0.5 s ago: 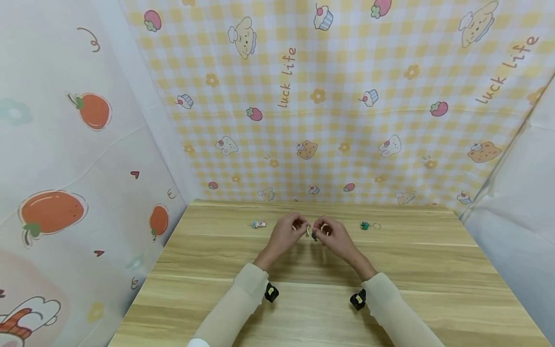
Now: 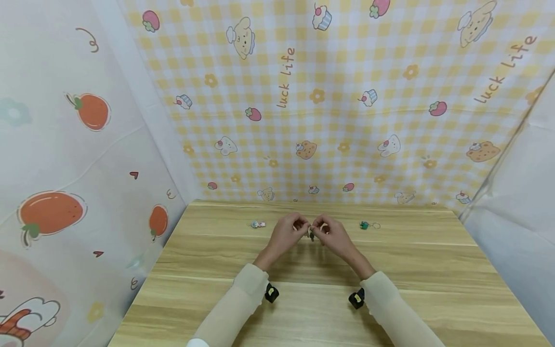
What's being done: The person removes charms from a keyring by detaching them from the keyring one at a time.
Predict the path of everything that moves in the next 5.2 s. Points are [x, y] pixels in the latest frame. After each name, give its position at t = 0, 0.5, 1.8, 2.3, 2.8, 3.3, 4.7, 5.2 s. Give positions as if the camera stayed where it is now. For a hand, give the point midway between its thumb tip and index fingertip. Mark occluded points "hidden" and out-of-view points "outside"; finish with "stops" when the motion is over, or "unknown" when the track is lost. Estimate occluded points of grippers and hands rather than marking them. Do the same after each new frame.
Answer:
blue charm with small ring: [312, 234] [313, 232] [311, 231] [310, 234] [312, 234] [321, 232] [354, 234] [362, 238]
metal keyring with key: [309, 231] [309, 233] [308, 233] [306, 232] [306, 232] [306, 231] [290, 232] [288, 234]
left hand: [306, 226] [307, 227] [306, 227] [302, 226] [303, 226] [304, 227] [287, 227] [283, 230]
right hand: [309, 229] [309, 231] [308, 231] [310, 231] [314, 229] [324, 229] [357, 227] [365, 230]

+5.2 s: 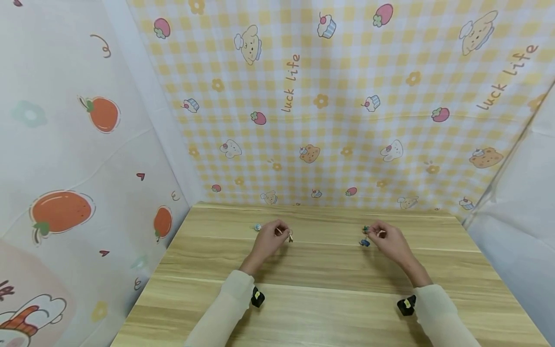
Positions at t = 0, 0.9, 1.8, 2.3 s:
blue charm with small ring: [365, 242] [375, 238] [379, 242] [379, 241]
metal keyring with key: [290, 237] [273, 237] [266, 237] [262, 240]
left hand: [286, 233] [268, 238] [258, 245] [255, 245]
right hand: [367, 234] [383, 232] [394, 239] [395, 241]

